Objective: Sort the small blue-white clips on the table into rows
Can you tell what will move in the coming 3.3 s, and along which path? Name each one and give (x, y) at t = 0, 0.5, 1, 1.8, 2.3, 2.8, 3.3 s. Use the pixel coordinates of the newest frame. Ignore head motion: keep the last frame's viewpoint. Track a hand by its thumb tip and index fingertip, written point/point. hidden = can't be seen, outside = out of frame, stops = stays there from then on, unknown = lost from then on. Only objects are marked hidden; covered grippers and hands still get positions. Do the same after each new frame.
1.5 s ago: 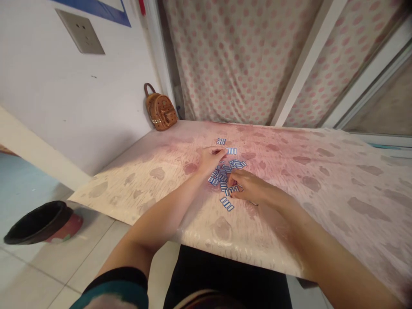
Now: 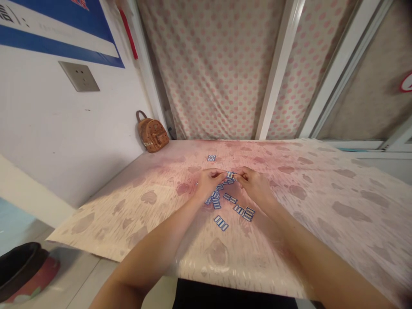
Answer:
right hand: (236, 175)/(241, 182) (236, 175)/(240, 179) (235, 178)/(230, 171) (242, 169)/(244, 175) (239, 170)/(241, 176) (238, 171)/(239, 176) (234, 175)/(234, 165)

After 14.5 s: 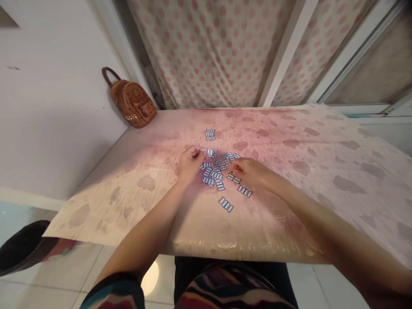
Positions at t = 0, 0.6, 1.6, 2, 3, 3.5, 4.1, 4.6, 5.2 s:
stack of blue-white strips: (209, 153) (215, 155) (229, 170) (232, 165) stops
blue-white strip: (246, 191) (242, 192) (231, 174) hidden hidden hidden hidden hidden hidden
left hand: (206, 152)/(205, 152) (213, 154)/(213, 155) (227, 166)/(231, 165) (235, 168)/(229, 170) (228, 163)/(229, 165) (231, 165)/(231, 165) (231, 165)/(232, 165) (233, 166)/(233, 166) (230, 162)/(229, 164)
right hand: (237, 171)/(236, 174) (245, 190)/(247, 189) (235, 168)/(236, 172) (237, 163)/(239, 168) (238, 163)/(239, 168) (238, 165)/(239, 168) (238, 165)/(240, 169) (237, 165)/(238, 169) (239, 162)/(238, 169)

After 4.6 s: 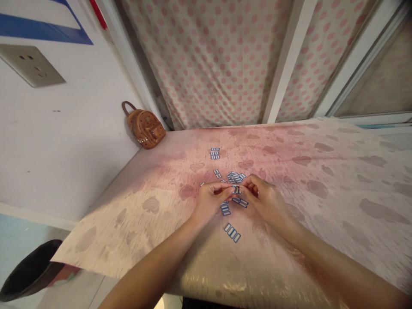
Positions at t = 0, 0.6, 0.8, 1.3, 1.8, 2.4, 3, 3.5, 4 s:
stack of blue-white strips: (236, 190) (235, 186) (233, 184) (216, 171) (216, 171) (218, 172) (231, 185) stops
left hand: (236, 188)/(238, 188) (233, 185)/(233, 185) (228, 182)/(228, 182) (212, 171)/(212, 172) (212, 171)/(213, 172) (214, 172)/(214, 173) (226, 183)/(228, 182) (229, 186)/(232, 185) (232, 188)/(233, 187)
right hand: (241, 187)/(243, 191) (242, 184)/(242, 192) (244, 183)/(244, 190) (233, 207)/(221, 212) (231, 198)/(226, 200) (229, 201)/(227, 203) (241, 187)/(242, 193) (242, 186)/(247, 193) (242, 187)/(247, 194)

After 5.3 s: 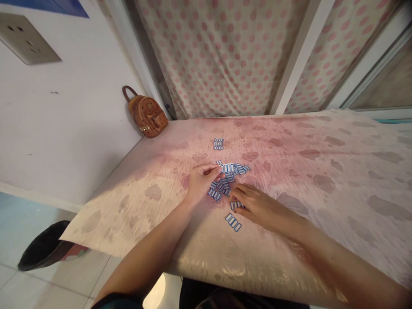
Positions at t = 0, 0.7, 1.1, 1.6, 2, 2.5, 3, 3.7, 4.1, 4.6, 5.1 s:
stack of blue-white strips: (228, 168) (237, 179) (238, 182) (239, 183) (239, 178) (239, 178) (227, 169) (233, 173) (236, 175) stops
blue-white strip: (233, 222) (233, 222) (233, 222) (233, 222) (233, 222) (233, 222) (232, 220) (239, 186) (240, 176) hidden hidden
blue-white strip: (236, 205) (242, 181) hidden hidden hidden hidden hidden hidden hidden hidden hidden
left hand: (223, 168)/(223, 168) (232, 178)/(233, 178) (235, 180)/(237, 181) (238, 181)/(239, 181) (234, 177)/(235, 178) (234, 177)/(235, 177) (223, 168)/(223, 168) (228, 172)/(228, 173) (229, 173)/(231, 173) (233, 176)/(235, 174) (234, 176)/(235, 176)
right hand: (237, 205)/(232, 205) (251, 180)/(242, 184) (246, 181)/(249, 186) (245, 181)/(248, 186) (241, 183)/(239, 172) (242, 183)/(235, 175) (232, 222)/(226, 221) (242, 185)/(235, 186) (245, 179)/(246, 186) (244, 179)/(247, 188) (242, 181)/(245, 178)

